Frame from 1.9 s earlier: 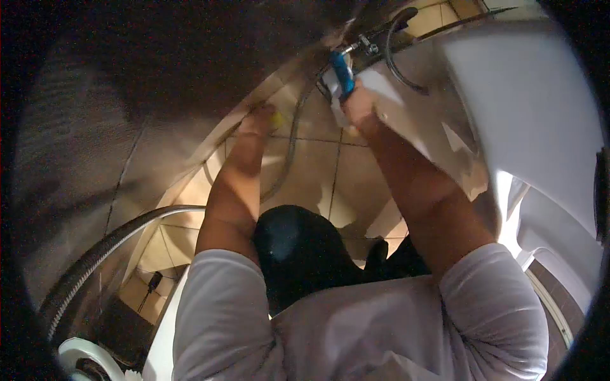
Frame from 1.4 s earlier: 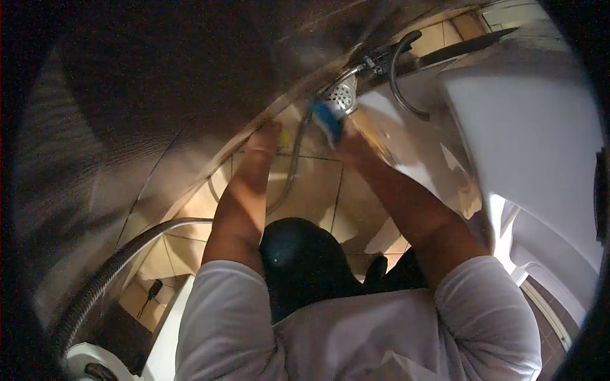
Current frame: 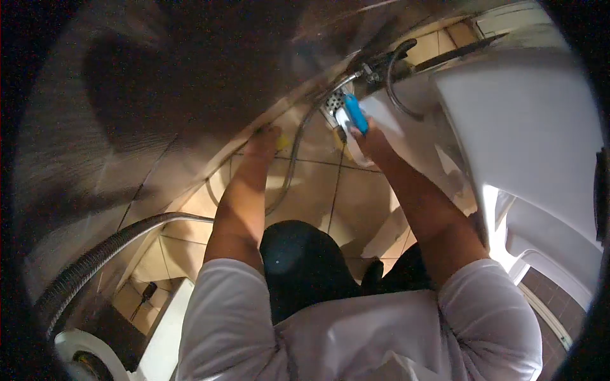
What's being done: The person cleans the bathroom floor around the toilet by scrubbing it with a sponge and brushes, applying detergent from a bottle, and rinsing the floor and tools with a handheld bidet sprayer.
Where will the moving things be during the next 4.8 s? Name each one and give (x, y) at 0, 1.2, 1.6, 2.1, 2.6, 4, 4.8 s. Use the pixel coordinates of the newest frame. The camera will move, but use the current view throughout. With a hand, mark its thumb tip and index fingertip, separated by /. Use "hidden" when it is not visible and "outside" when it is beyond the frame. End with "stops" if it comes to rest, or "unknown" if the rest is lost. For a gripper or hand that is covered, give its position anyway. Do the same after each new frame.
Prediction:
yellow and green sponge: (281, 142) (301, 110) (306, 105) (308, 102) (311, 98) (355, 89) (347, 91)
blue and white scrub brush: (354, 119) (348, 147) (350, 146) (355, 133) stops
left hand: (276, 136)/(273, 129) (302, 115)/(300, 104) (308, 126)/(307, 110) (317, 101)/(317, 97) (300, 119)/(295, 108) (343, 103)/(345, 92) (341, 98)/(341, 90)
right hand: (349, 127)/(361, 120) (351, 157)/(360, 143) (351, 155)/(358, 141) (354, 138)/(363, 120) (359, 140)/(363, 134) (358, 135)/(362, 131) (358, 133)/(361, 133)

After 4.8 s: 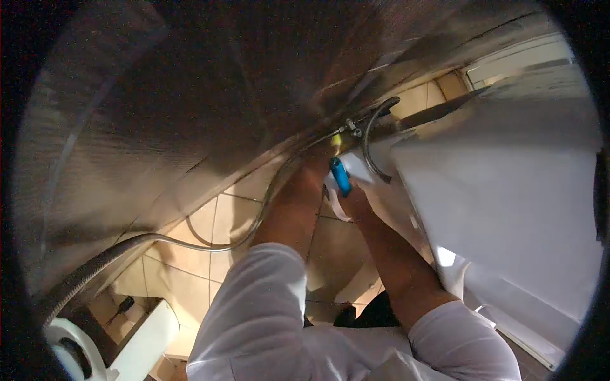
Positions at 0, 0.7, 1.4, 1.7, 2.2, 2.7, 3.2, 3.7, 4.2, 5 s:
yellow and green sponge: (335, 141) (279, 166) (233, 190) (252, 186) (209, 207) (209, 268) (189, 220) (224, 204) (228, 203) (275, 181)
blue and white scrub brush: (338, 182) (341, 192) (339, 190) (337, 191) (334, 194) (339, 187) stops
left hand: (328, 147)/(330, 139) (270, 183)/(278, 170) (237, 203)/(235, 189) (258, 191)/(261, 180) (217, 211)/(215, 199) (207, 284)/(205, 270) (189, 224)/(191, 222) (205, 213)/(208, 210) (233, 221)/(231, 217) (269, 195)/(272, 187)
right hand: (339, 186)/(343, 185) (336, 201)/(351, 186) (346, 195)/(351, 171) (337, 195)/(349, 172) (336, 194)/(336, 174) (345, 192)/(347, 169) (351, 200)/(345, 171) stops

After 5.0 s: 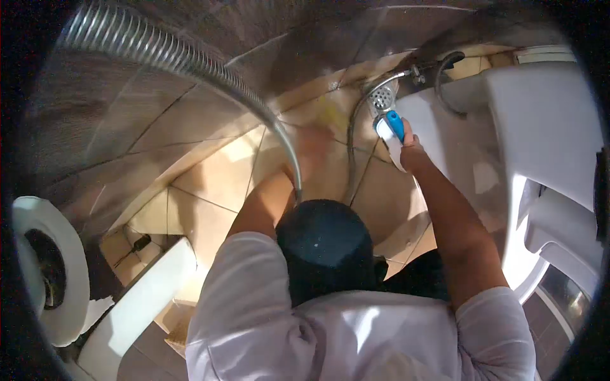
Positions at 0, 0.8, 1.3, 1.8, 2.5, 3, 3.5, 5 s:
yellow and green sponge: (331, 116) (337, 139) (318, 108) (314, 110) (275, 161) (237, 137) (242, 130) (248, 129)
left hand: (323, 129)/(326, 123) (326, 142)/(318, 135) (307, 121)/(306, 115) (302, 123)/(299, 115) (262, 170)/(260, 167) (222, 139)/(226, 138) (226, 133)/(234, 129) (231, 128)/(240, 123)

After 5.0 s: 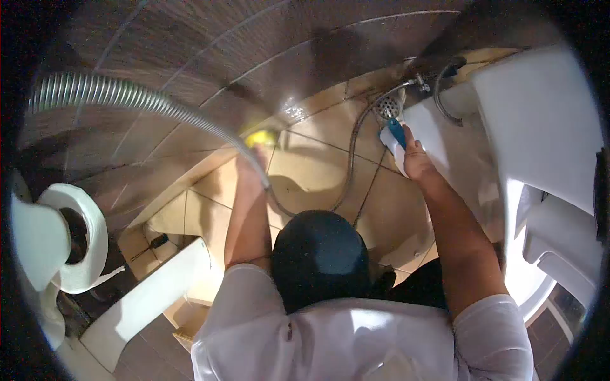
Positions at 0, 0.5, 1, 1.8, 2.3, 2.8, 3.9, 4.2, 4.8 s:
yellow and green sponge: (260, 139) (279, 129) (221, 178) (245, 242) (249, 281) (263, 309) (241, 306) (253, 300) (243, 310)
chrome bidet sprayer with hose: hidden hidden (121, 4) outside hidden (540, 242) (256, 269) (261, 285) (246, 300)
left hand: (244, 138)/(253, 134) (265, 128)/(267, 124) (209, 181)/(203, 176) (228, 239)/(232, 232) (230, 272)/(234, 271) (245, 303)/(248, 301) (225, 299)/(235, 292) (235, 295)/(245, 289) (239, 303)/(242, 294)
right hand: (411, 152)/(406, 124) (410, 150)/(405, 122) (367, 122)/(367, 81) unknown

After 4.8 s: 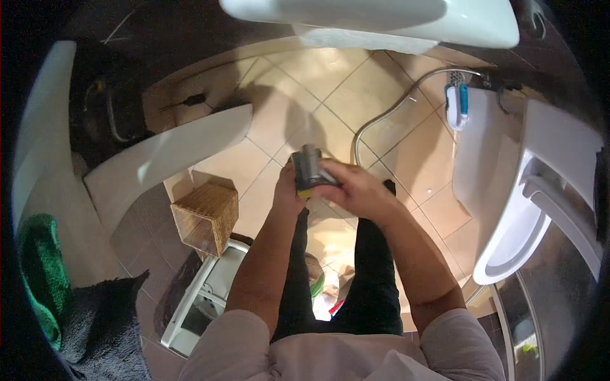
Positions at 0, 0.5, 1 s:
chrome bidet sprayer with hose: (312, 166) (377, 155) (347, 180)
right hand: (316, 188)/(315, 162) (372, 172)/(377, 157) (356, 196)/(364, 172)

